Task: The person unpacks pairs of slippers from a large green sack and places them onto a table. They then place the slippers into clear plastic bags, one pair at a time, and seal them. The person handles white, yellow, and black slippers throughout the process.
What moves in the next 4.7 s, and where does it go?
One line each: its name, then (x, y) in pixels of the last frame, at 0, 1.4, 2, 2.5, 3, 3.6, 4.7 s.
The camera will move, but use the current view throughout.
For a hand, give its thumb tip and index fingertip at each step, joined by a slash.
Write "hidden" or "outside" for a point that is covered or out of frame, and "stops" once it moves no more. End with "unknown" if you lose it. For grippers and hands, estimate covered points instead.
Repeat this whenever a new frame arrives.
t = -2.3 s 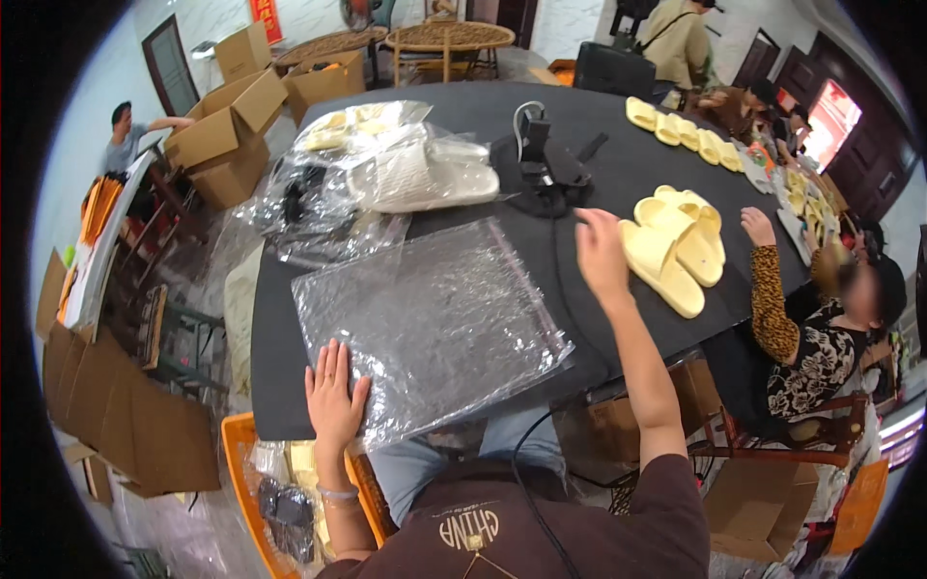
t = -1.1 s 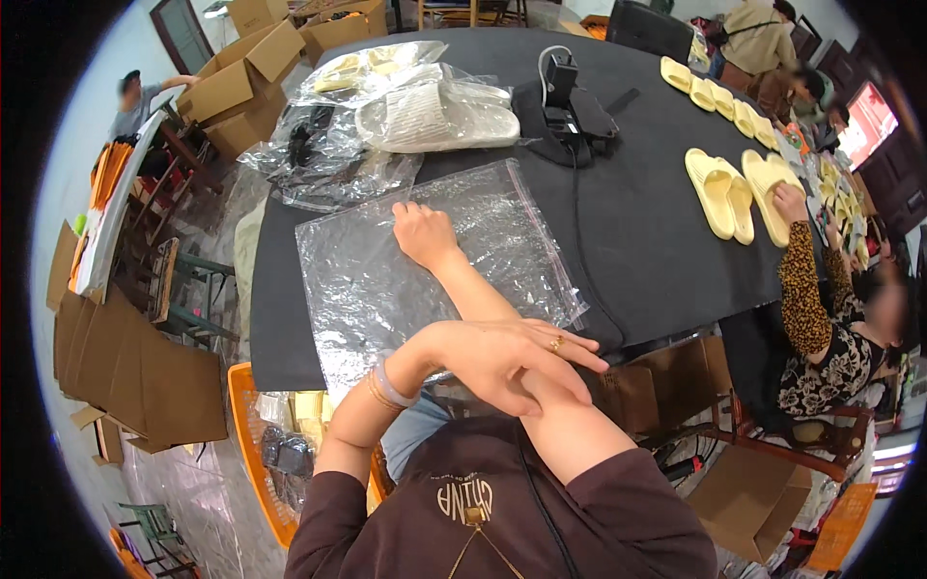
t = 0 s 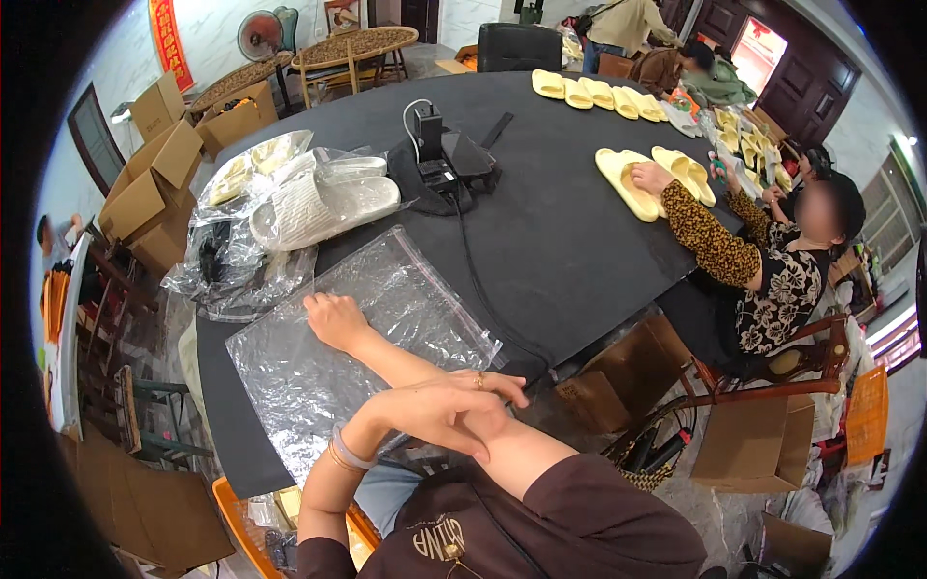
pair of white slippers: (324, 203) (334, 195) (327, 156) (329, 309) (359, 356) (362, 360) (389, 318)
clear plastic bag: (319, 198) (324, 194) (314, 162) (312, 320) (346, 367) (348, 370) (325, 374)
left hand: (487, 459)/(507, 435) (266, 211)/(264, 219) (229, 184)/(233, 185) (259, 402)/(253, 391) (292, 454)/(261, 439) (297, 441)/(275, 418) (310, 487)/(294, 478)
right hand: (313, 316)/(314, 309) (318, 309)/(319, 303) (313, 312)/(316, 306) (361, 371)/(358, 356) (461, 303)/(467, 299) (391, 349)/(366, 321) (387, 320)/(374, 309)

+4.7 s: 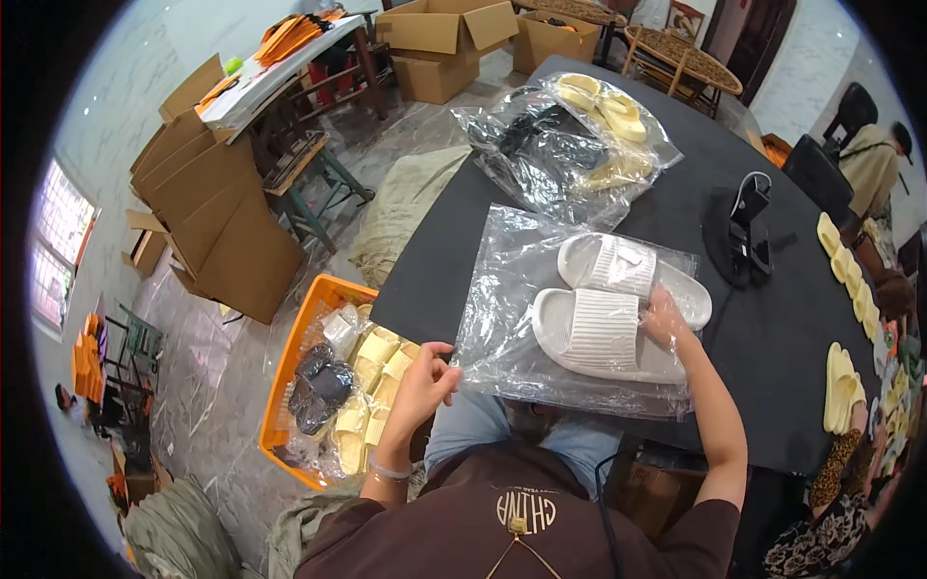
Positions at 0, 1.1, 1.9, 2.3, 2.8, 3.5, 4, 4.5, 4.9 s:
pair of white slippers: (620, 307) (820, 248) (532, 334) (648, 321) (645, 323) (645, 327) (579, 319) (627, 326) (662, 299)
clear plastic bag: (568, 307) (593, 316) (635, 312) (635, 312) (569, 311) (572, 314) (627, 322) stops
left hand: (456, 370)/(446, 350) (529, 336)/(511, 273) (489, 327)/(490, 296) (528, 345)/(510, 271) (507, 397)/(520, 381) (485, 379)/(489, 366) (505, 327)/(504, 296) (514, 323)/(510, 283) (527, 343)/(515, 287)
right hand: (634, 311)/(627, 293) (831, 284)/(835, 265) (533, 328)/(545, 317) (648, 302)/(670, 299) (658, 297)/(667, 307) (653, 307)/(667, 312) (582, 323)/(590, 319) (627, 327)/(641, 314) (675, 281)/(680, 293)

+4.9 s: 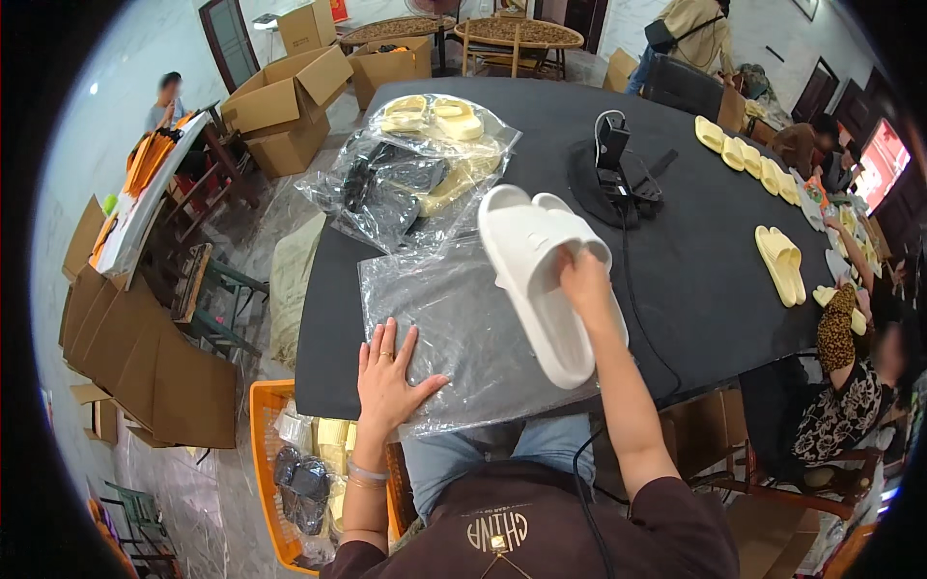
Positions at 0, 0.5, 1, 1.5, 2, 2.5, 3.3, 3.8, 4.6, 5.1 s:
pair of white slippers: (550, 278) (546, 298) (687, 256) (746, 288) stops
pair of black slippers: (388, 185) (388, 185) (388, 185) (388, 185) (388, 185) (388, 185) (407, 183) (486, 310) (428, 309) (420, 305)
clear plastic bag: (384, 194) (384, 194) (384, 194) (384, 194) (384, 194) (384, 194) (403, 193) (467, 317) (439, 312) (439, 314)
left hand: (440, 375)/(407, 329) (497, 329)/(490, 296) (502, 327)/(493, 289) unknown
right hand: (559, 254)/(570, 262) (544, 279)/(557, 278) (700, 243)/(702, 234) (701, 223)/(697, 206) (478, 265)/(478, 264) (504, 259)/(510, 239) (503, 259)/(506, 241) (513, 252)/(515, 236) (553, 319)/(546, 311) (440, 316)/(435, 284)

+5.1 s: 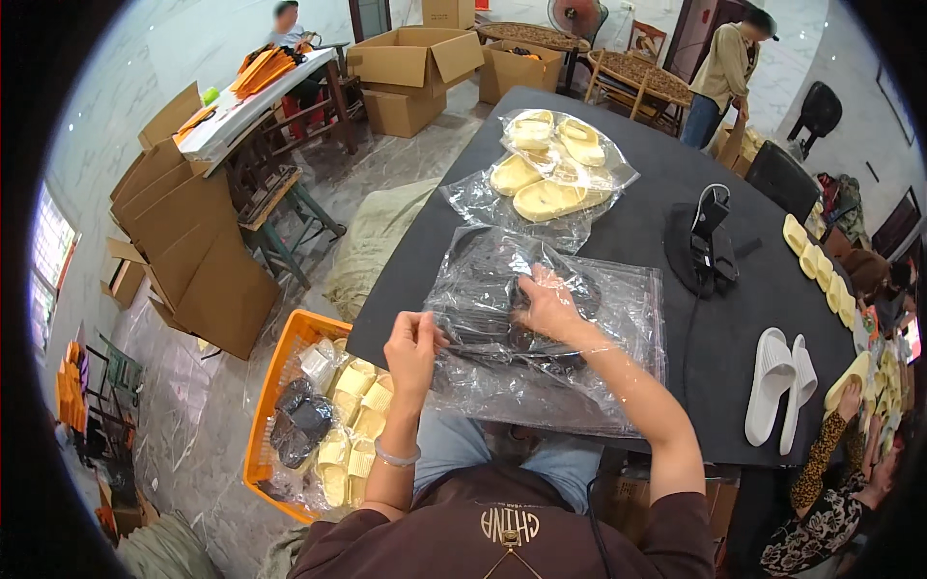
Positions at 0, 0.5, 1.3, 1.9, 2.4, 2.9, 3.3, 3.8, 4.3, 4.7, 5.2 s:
pair of black slippers: (507, 297) (537, 320) (532, 321) (649, 315) (722, 250) (570, 341) (569, 339) (570, 345) (564, 336) stops
clear plastic bag: (519, 311) (545, 334) (547, 335) (554, 337) (557, 339) (531, 338) (537, 341) (538, 342) (538, 340) stops
left hand: (427, 314)/(430, 323) (435, 392)/(424, 400) (482, 324)/(463, 282) (492, 333)/(465, 287) (489, 334)/(471, 292) (489, 335)/(472, 295) (478, 262)/(464, 251) (471, 263)/(456, 244) (438, 389)/(432, 410) (443, 408)/(445, 421) (437, 353)/(428, 341)
right hand: (515, 314)/(520, 284) (559, 327)/(553, 307) (561, 331)/(551, 319) (685, 336)/(680, 326) (751, 270)/(756, 245) (567, 328)/(584, 329) (566, 329)/(585, 330) (569, 333)/(586, 336) (571, 323)/(587, 329) stops

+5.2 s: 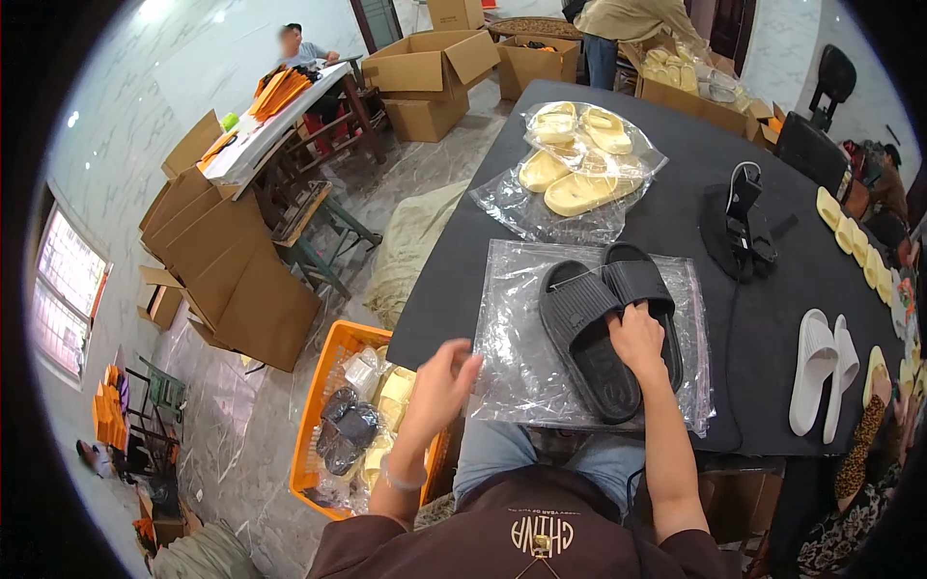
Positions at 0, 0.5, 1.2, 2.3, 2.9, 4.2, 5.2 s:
pair of black slippers: (608, 327) (606, 328) (627, 304) (576, 326) (567, 329) (612, 335) (782, 364)
left hand: (474, 357)/(464, 346) (496, 291)/(481, 296) (495, 320)/(479, 331) (500, 366)/(495, 367) (486, 402)/(479, 389) (542, 390)/(516, 328) (536, 406)/(511, 332)
right hand: (608, 315)/(625, 314) (604, 316)/(619, 317) (641, 308)/(652, 289) (573, 313)/(586, 310) (567, 314)/(577, 312) (608, 327)/(626, 332) (788, 372)/(796, 369)

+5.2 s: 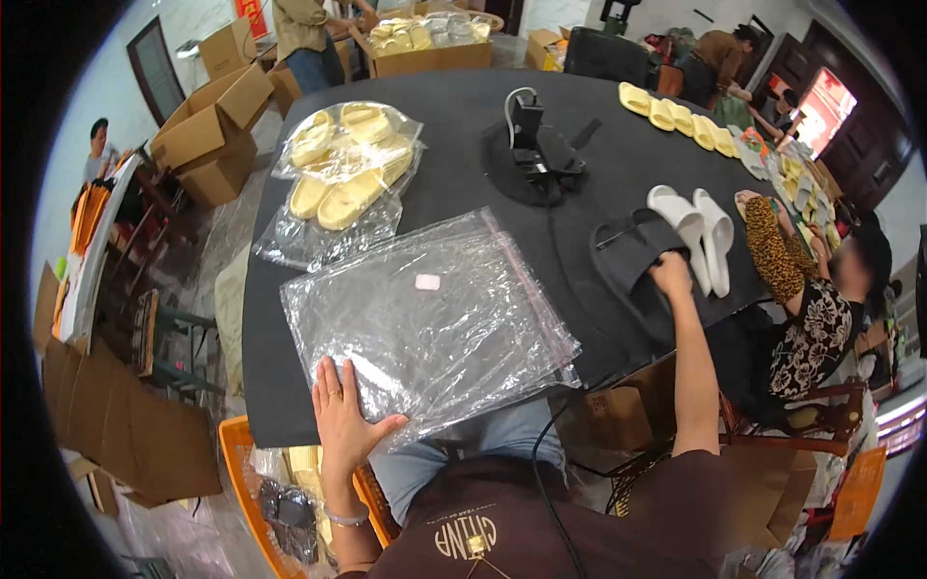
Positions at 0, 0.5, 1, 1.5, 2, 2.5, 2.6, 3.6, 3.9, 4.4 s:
pair of black slippers: (640, 261) (660, 247) stops
left hand: (403, 421)/(342, 365) (399, 412)/(342, 364) (360, 383)/(331, 358) (379, 402)/(336, 366) (377, 451)/(373, 437) (365, 456)/(370, 447) (365, 454)/(369, 440) (361, 366)/(336, 339) (373, 367)/(337, 342) (409, 363)/(408, 347)
right hand: (650, 265)/(659, 258) (627, 269)/(634, 256) (572, 342)/(572, 340) (562, 328)/(548, 325) (514, 385)/(493, 348) (517, 392)/(495, 354) (516, 392)/(494, 357) (415, 331)/(400, 306) (407, 329)/(399, 313) (391, 250)/(400, 254)

